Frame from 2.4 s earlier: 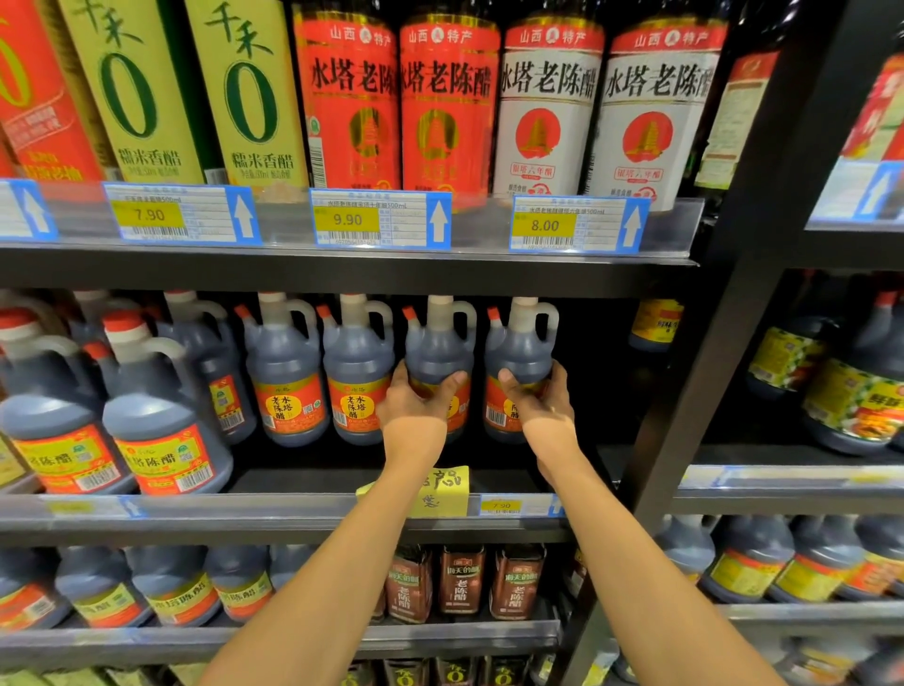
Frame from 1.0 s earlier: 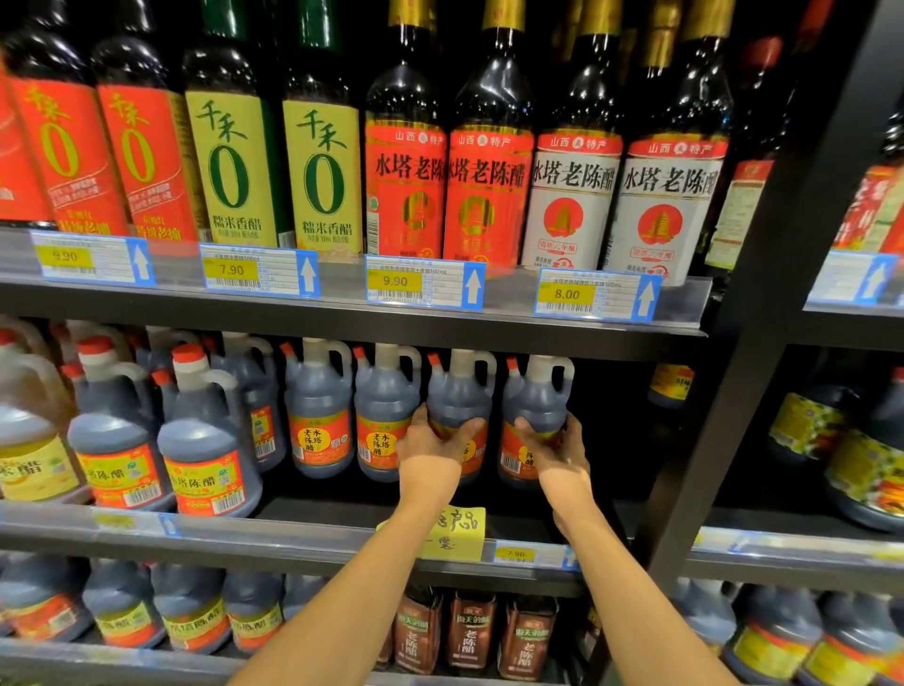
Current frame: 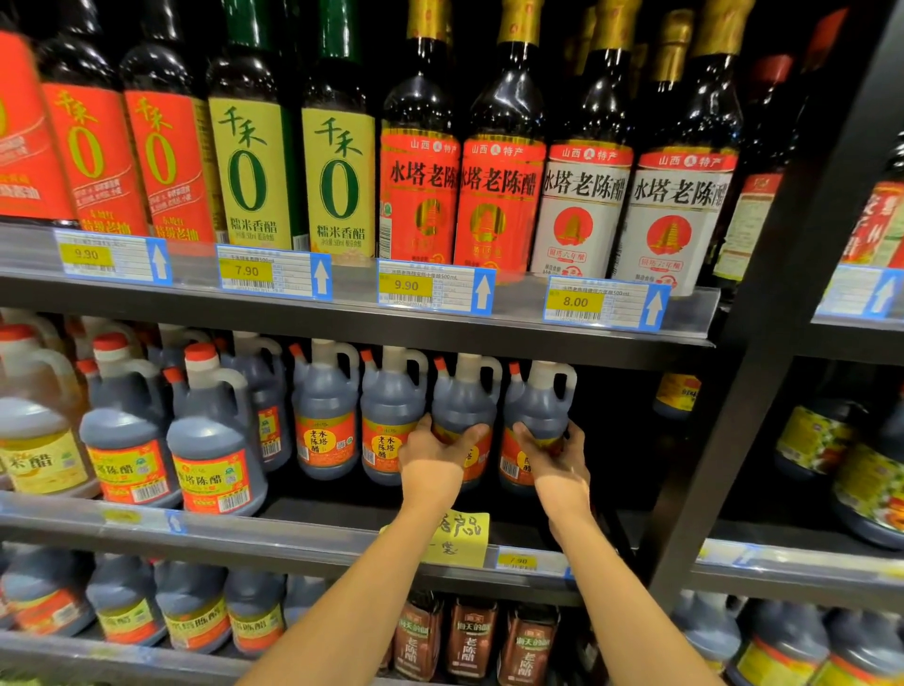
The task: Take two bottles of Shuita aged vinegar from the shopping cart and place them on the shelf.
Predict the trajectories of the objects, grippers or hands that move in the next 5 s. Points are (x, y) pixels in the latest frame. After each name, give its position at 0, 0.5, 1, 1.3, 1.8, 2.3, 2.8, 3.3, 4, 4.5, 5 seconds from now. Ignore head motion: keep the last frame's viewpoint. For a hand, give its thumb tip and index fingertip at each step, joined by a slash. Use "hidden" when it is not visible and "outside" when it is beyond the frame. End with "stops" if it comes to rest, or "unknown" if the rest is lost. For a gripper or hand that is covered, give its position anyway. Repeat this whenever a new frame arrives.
left hand: (481, 422)/(447, 420) (475, 425)/(451, 431) (472, 422)/(445, 416) (471, 424)/(442, 427) (420, 448)/(402, 464) outside unknown
right hand: (516, 425)/(553, 417) (525, 441)/(560, 425) (523, 425)/(558, 419) (524, 430)/(557, 421) (520, 458)/(534, 459) outside/(68, 527) outside outside outside outside outside

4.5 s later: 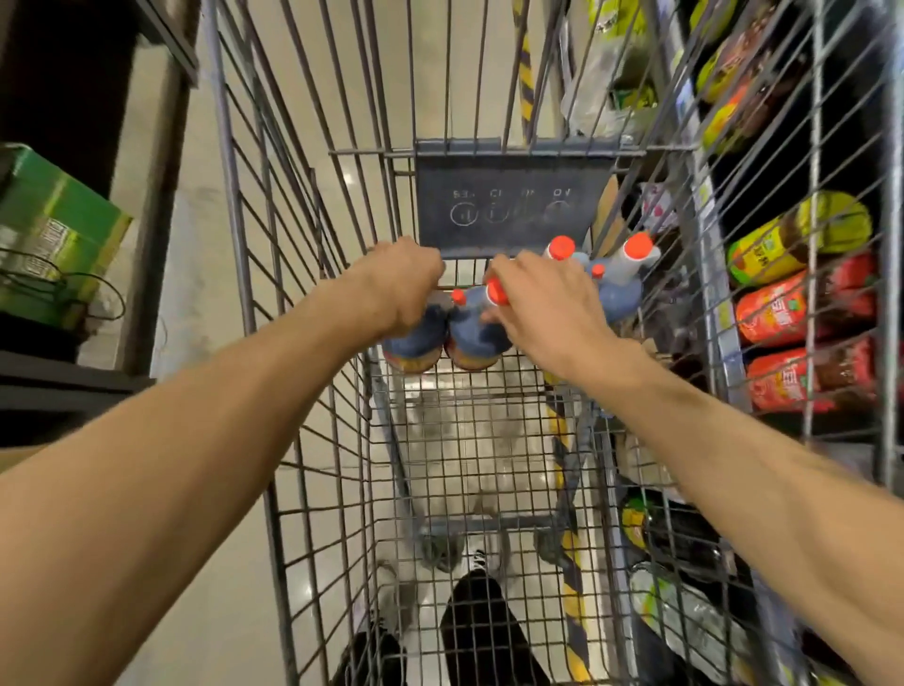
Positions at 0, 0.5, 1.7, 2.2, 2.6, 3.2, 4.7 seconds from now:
dark vinegar jug with orange label: (414, 328) (497, 407) (481, 383) (510, 397) (637, 496) hidden hidden
dark vinegar jug with orange label: (477, 325) (555, 405) (557, 390) (595, 412) (762, 504) hidden hidden
left hand: (423, 308)/(425, 286) (509, 394)/(506, 370) (509, 430)/(473, 367) (547, 435)/(509, 373) (736, 574)/(643, 403) unknown
right hand: (496, 306)/(498, 276) (568, 402)/(569, 362) (545, 436)/(559, 376) (597, 451)/(603, 392) (795, 611)/(824, 467) unknown

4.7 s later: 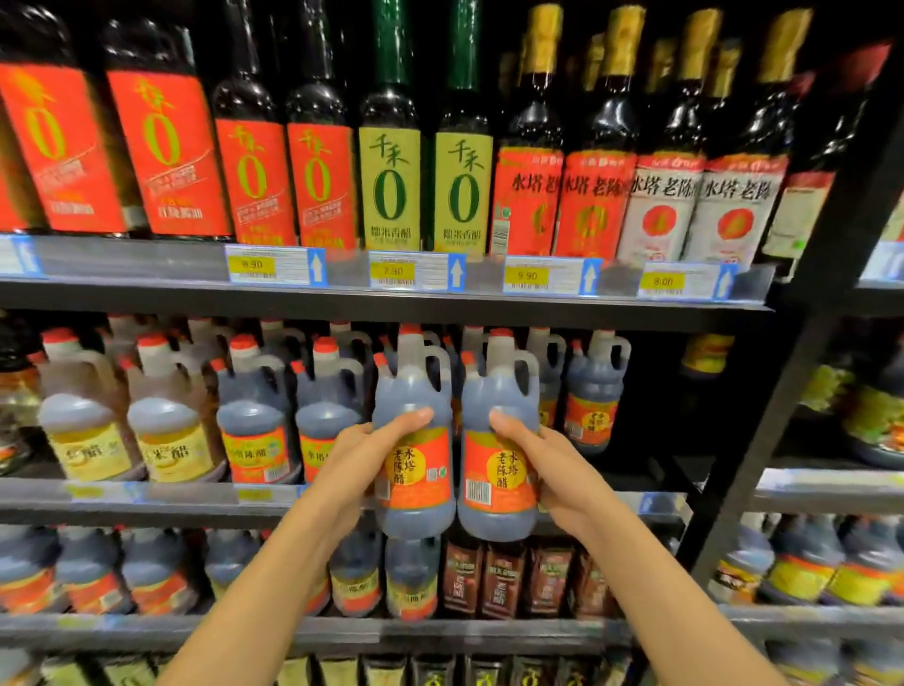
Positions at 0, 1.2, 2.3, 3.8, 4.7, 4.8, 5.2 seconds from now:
dark vinegar jug with orange label: (414, 441) (420, 413) (410, 418) (405, 418) (406, 415) (404, 417) (404, 428)
dark vinegar jug with orange label: (499, 444) (489, 423) (488, 419) (481, 418) (480, 419) (480, 421) (484, 429)
left hand: (434, 416)/(426, 428) (442, 418)/(416, 413) (438, 422)/(401, 426) (427, 420)/(363, 417) (420, 419)/(382, 448) (413, 426)/(375, 446) (316, 489)/(298, 465)
right hand: (487, 419)/(483, 417) (471, 421)/(472, 416) (474, 431)/(493, 437) (470, 432)/(491, 434) (489, 443)/(520, 420) (486, 445)/(514, 422) (453, 447)/(473, 425)

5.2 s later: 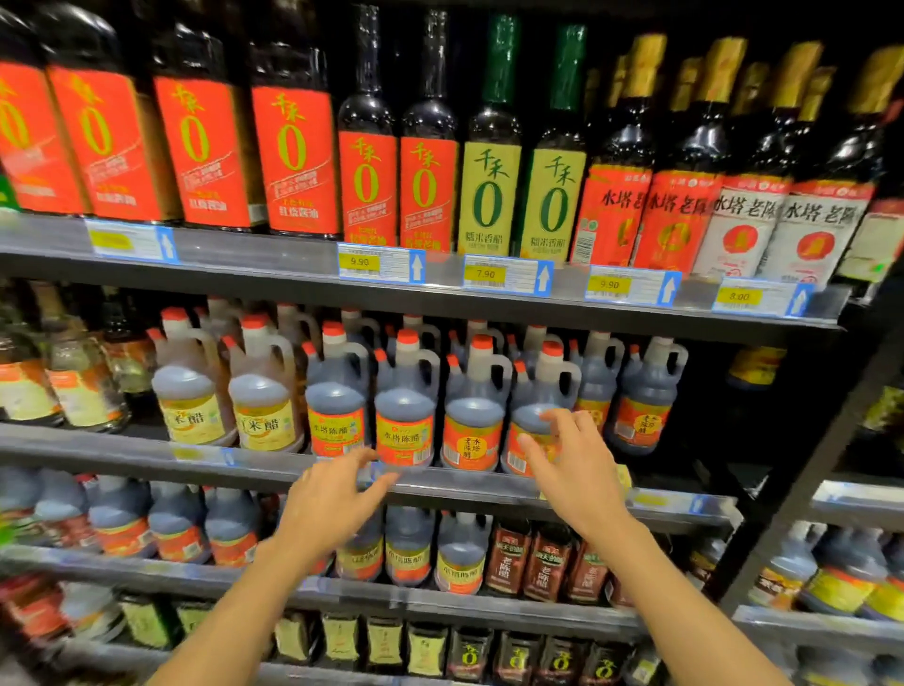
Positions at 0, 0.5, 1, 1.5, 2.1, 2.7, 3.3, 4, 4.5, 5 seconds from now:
left hand: (398, 466)/(376, 443) outside outside outside outside outside outside outside outside outside
right hand: (523, 437)/(539, 418) (163, 503)/(194, 449) outside outside outside outside outside outside outside outside

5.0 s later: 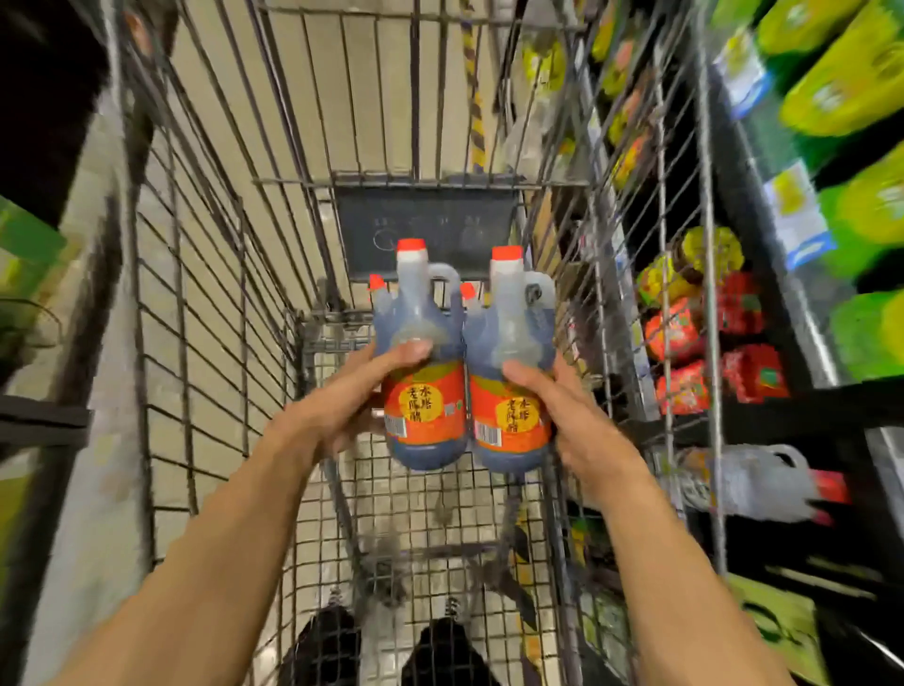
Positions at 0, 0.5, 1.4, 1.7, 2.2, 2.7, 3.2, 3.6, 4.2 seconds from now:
dark vinegar jug with orange label: (421, 365) (420, 257) hidden hidden hidden hidden hidden hidden hidden
dark vinegar jug with orange label: (508, 368) (706, 313) hidden hidden hidden hidden hidden hidden hidden
right hand: (505, 371)/(505, 335) (815, 306)/(727, 185) unknown

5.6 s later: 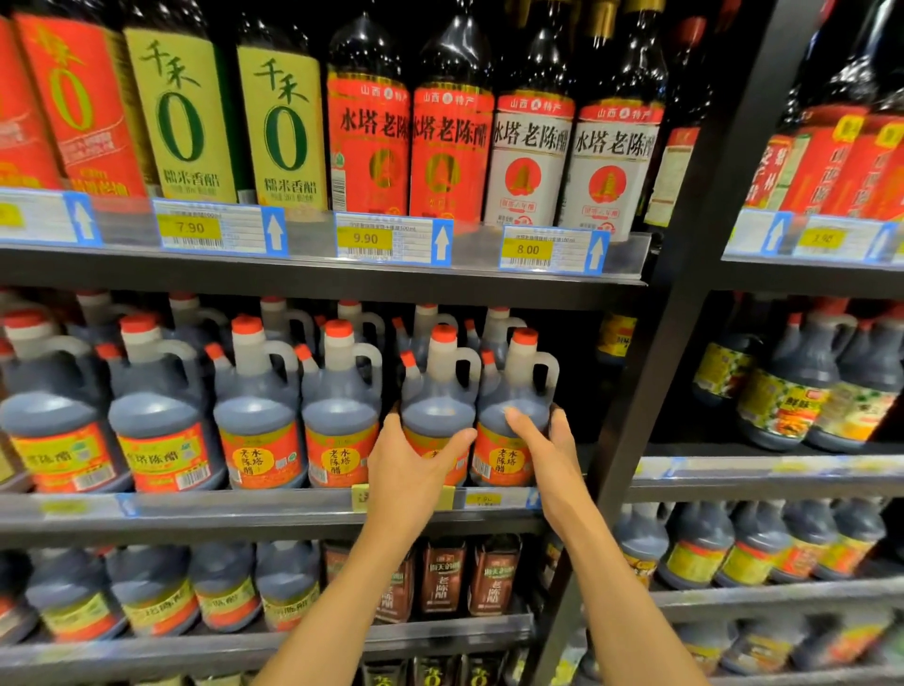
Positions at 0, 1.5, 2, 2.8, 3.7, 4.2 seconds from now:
left hand: (471, 424)/(418, 411) (459, 422)/(405, 409) (442, 439)/(409, 438) (368, 415)/(307, 398) (375, 413)/(311, 397) (375, 422)/(308, 404)
right hand: (504, 405)/(529, 392) (495, 421)/(522, 394) (496, 419)/(526, 395) (508, 417)/(534, 396) (506, 417)/(533, 397) (505, 426)/(531, 403)

